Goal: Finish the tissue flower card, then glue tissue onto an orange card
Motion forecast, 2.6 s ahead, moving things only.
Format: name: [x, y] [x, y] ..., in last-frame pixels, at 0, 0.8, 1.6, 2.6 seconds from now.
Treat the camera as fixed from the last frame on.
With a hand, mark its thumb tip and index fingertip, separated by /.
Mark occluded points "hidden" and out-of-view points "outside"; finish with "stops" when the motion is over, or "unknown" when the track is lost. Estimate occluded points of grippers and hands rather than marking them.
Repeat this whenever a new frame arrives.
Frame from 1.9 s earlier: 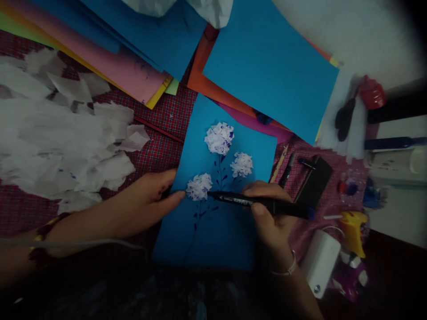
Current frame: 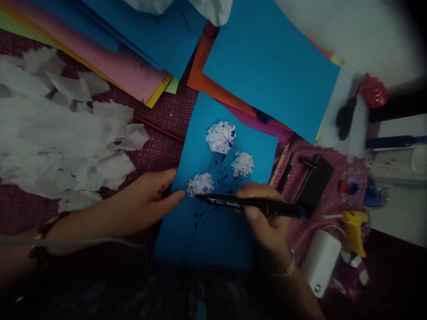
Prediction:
right hand: [245, 207]/[238, 198] [249, 205]/[243, 196] [252, 207]/[245, 196] [250, 199]/[243, 191]

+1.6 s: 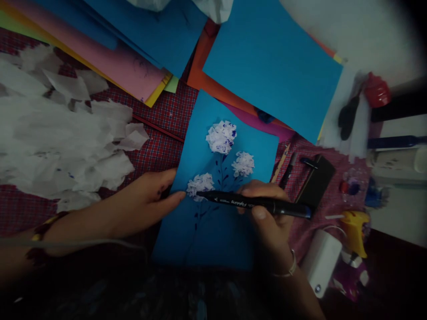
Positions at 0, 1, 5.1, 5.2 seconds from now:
right hand: [253, 208]/[246, 197] [250, 200]/[244, 192] unknown

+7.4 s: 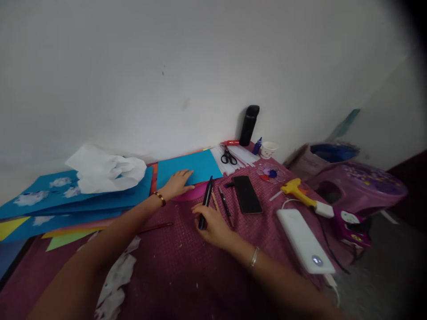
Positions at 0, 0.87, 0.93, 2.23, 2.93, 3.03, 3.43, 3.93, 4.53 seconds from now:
black marker pen: [206, 202] [246, 177] [244, 179] [235, 245] [237, 249] [236, 248] [227, 168] [215, 161] [210, 158]
plain blue card sheet: [189, 169] [177, 215] [185, 254] outside outside outside outside [181, 299] [176, 302]
orange card sheet: [154, 180] [154, 180] [154, 180] [154, 180] [154, 180] [154, 180] [154, 180] [174, 180] [175, 180]
left hand: [194, 187]/[194, 173] [160, 208]/[168, 193] [159, 231]/[173, 214] unknown
right hand: [198, 222]/[191, 214] [230, 188]/[231, 181] [230, 188]/[231, 182] [229, 249]/[225, 240] [238, 257]/[226, 245] [239, 257]/[226, 244] [222, 181]/[218, 174] [211, 171]/[209, 166] [208, 166]/[205, 162]

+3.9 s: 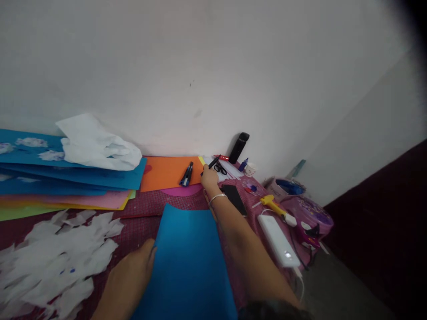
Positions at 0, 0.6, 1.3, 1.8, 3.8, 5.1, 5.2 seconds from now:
black marker pen: [211, 165] [207, 161] [264, 143] [270, 172] [220, 197] [218, 203] [215, 209]
plain blue card sheet: [187, 264] [186, 266] [185, 208] [184, 177] stops
orange card sheet: [171, 172] [172, 172] [223, 132] [229, 154] [200, 223] [175, 227] [174, 228]
right hand: [205, 173]/[204, 169] [204, 168]/[201, 164] [252, 144]/[257, 140] [262, 170]/[268, 168] [210, 196]/[211, 192] [206, 214]/[210, 208] [204, 223]/[206, 215]

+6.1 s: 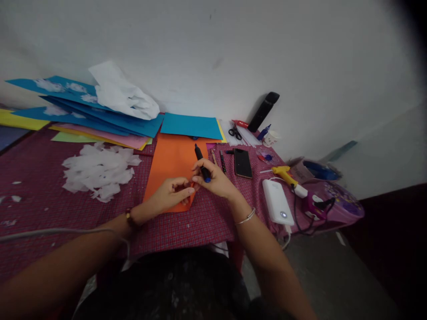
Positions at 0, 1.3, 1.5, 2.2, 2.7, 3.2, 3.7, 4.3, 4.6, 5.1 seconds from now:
black marker pen: [202, 163] [204, 163] [204, 161] [202, 164] [199, 168] [213, 157] [218, 159] [227, 157] [226, 157] [223, 154]
orange card sheet: [173, 169] [174, 168] [173, 167] [172, 168] [171, 168] [171, 168] [175, 174] [189, 163] [188, 165] [187, 169]
left hand: [195, 189]/[190, 195] [191, 191]/[188, 196] [189, 187]/[186, 192] [195, 187]/[190, 199] [195, 190]/[191, 198] [187, 180]/[180, 185] [201, 201]/[191, 207] unknown
right hand: [190, 179]/[194, 172] [193, 178]/[194, 171] [194, 175]/[195, 168] [192, 180]/[194, 171] [190, 183]/[189, 176] [201, 166]/[202, 161] [204, 162]/[211, 159] [219, 159]/[223, 155] [219, 159]/[222, 155] [215, 164]/[215, 159]

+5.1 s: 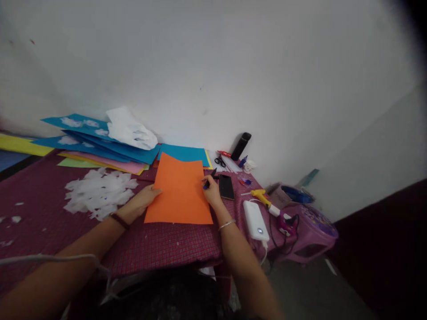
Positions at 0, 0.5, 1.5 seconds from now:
black marker pen: [210, 179] [225, 177] [187, 184]
orange card sheet: [179, 191] [180, 215] [181, 220]
left hand: [170, 192]/[166, 191] [165, 210]/[165, 212] [175, 259]/[188, 243]
right hand: [204, 186]/[203, 182] [225, 173]/[222, 173] [181, 182]/[184, 184]

